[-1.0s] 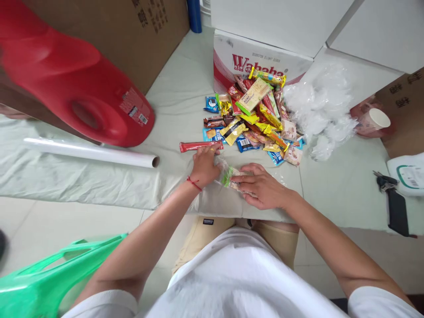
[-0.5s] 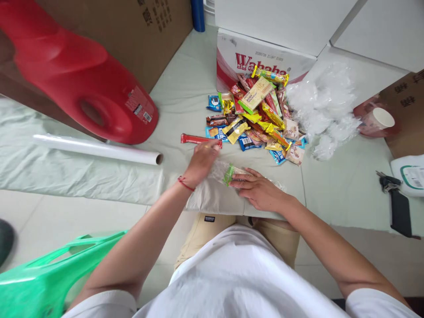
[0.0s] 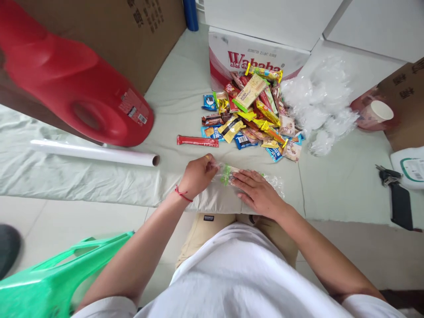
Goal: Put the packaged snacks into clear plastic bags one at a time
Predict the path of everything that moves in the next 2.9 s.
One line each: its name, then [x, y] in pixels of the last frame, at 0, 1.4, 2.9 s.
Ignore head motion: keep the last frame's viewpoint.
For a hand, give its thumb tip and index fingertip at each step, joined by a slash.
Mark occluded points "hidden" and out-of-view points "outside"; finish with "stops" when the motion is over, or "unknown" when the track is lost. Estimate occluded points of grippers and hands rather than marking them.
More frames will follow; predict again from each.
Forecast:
green-edged cracker packet: [233, 178] [247, 180] [246, 176]
clear plastic wrap: [232, 176] [260, 183] [251, 178]
left hand: [219, 167]/[216, 169] [246, 187]/[244, 175] [241, 192]/[250, 178]
right hand: [239, 194]/[229, 182] [280, 186]/[281, 178] [273, 198]/[265, 196]

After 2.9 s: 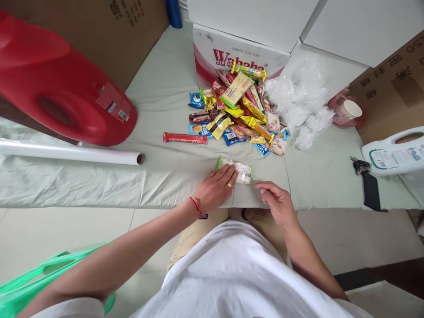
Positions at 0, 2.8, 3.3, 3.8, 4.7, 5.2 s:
clear plastic wrap: [303, 139] [303, 139] [303, 139] [303, 139] [279, 157] [316, 187]
crumpled clear plastic wad: [320, 120] [320, 120] [320, 120] [320, 120] [265, 156] [318, 114]

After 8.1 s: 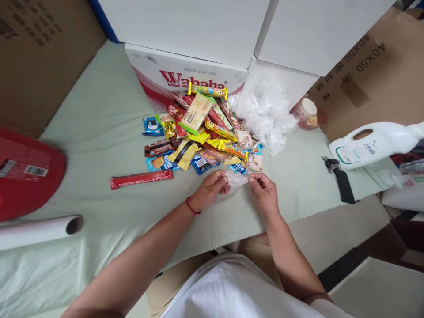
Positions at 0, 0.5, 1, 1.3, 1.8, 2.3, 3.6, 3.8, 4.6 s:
clear plastic wrap: [237, 181] [233, 185] [237, 179] [238, 184] [241, 187] [235, 185] [232, 189] [229, 188] [232, 189]
left hand: [231, 177]/[227, 185] [231, 178]/[227, 183] [229, 178]/[224, 178] [233, 184]/[226, 182] [231, 181]/[232, 178] [233, 182]/[222, 174] [223, 172]/[220, 177] [222, 171]/[219, 177] [231, 182]/[232, 186]
right hand: [248, 178]/[248, 179] [237, 185]/[238, 181] [253, 183]/[255, 184] [248, 183]/[252, 172] [249, 187]/[245, 194] [244, 181]/[243, 184] [235, 210]/[237, 194] [238, 207]/[233, 201] [238, 192]/[239, 187]

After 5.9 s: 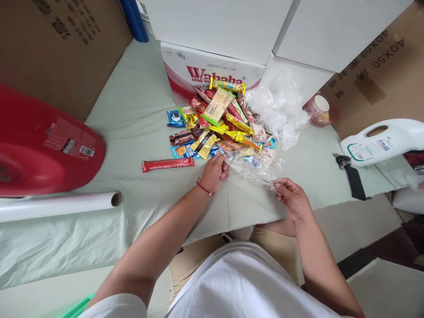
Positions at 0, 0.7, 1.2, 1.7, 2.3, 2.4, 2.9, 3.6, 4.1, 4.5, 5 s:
clear plastic wrap: [254, 167] [251, 170] [250, 170] [247, 184] [245, 193] [246, 193] [244, 200] [228, 197] [249, 196] [242, 200] [242, 200]
left hand: [230, 156]/[224, 161] [231, 160]/[225, 162] [231, 162]/[226, 157] [230, 161]/[228, 163] [239, 189]/[251, 172] [246, 182]/[253, 172] [220, 172]/[217, 185] [215, 220]/[223, 220] [228, 173]/[227, 164] stops
right hand: [275, 185]/[276, 183] [269, 175]/[281, 156] [263, 167]/[258, 167] [256, 200]/[246, 198] [263, 214]/[253, 213] [264, 215]/[254, 215] [284, 211]/[283, 199] [251, 170]/[247, 171] [274, 158]/[271, 157] [248, 130]/[257, 131] [268, 134]/[270, 134]

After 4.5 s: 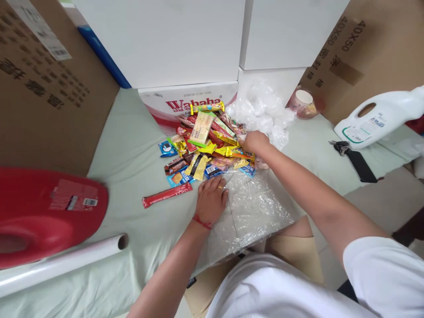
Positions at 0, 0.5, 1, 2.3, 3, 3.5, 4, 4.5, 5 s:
pale pink square snack packet: [242, 140] [252, 146] [247, 145] [263, 161] [241, 202] [237, 202] stops
pale pink square snack packet: [261, 163] [261, 163] hidden [265, 164] [242, 205] [238, 203] stops
yellow-orange snack stick: [240, 155] [240, 155] [240, 155] [240, 155] [240, 155] [240, 155] [240, 155] [243, 153] [250, 159]
left hand: [226, 190]/[227, 181] [225, 189]/[226, 180] [225, 189]/[226, 181] [226, 189]/[227, 180] [224, 185]/[227, 178] [222, 184]/[227, 179] [223, 184]/[226, 179] [209, 180]/[213, 174] [209, 184]/[203, 171]
right hand: [238, 142]/[247, 140] [257, 141]/[261, 140] [245, 152]/[256, 141] [268, 172]/[260, 155] [248, 211]/[235, 192] [259, 179]/[259, 166] [264, 165]/[265, 165] [239, 172]/[236, 158] [245, 166]/[243, 167]

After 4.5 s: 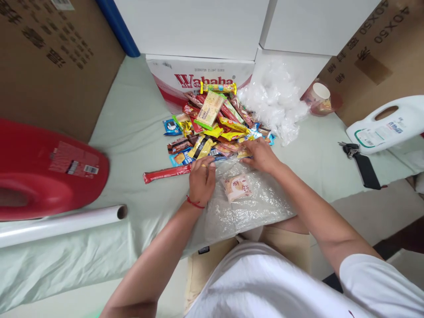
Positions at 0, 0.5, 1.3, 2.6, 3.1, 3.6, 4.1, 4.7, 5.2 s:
clear plastic wrap: [245, 200] [245, 200] [240, 201] [248, 190] [224, 193] [220, 187] [230, 189] [239, 189] [252, 192]
yellow-orange snack stick: [250, 140] [257, 147] [260, 150] stops
left hand: [212, 163]/[215, 159] [211, 168]/[206, 154] [207, 212]/[216, 215] [230, 201]/[242, 200] [224, 223]/[213, 190] [196, 186]/[190, 184] [212, 181]/[211, 186] [238, 185]/[236, 183] [244, 191]/[244, 188]
right hand: [242, 160]/[240, 146] [249, 154]/[247, 156] [265, 189]/[260, 191] [256, 195]/[249, 195] [240, 179]/[239, 182] [240, 183]/[240, 185] [245, 187]/[236, 180] [241, 191]/[229, 183] [254, 183]/[257, 184]

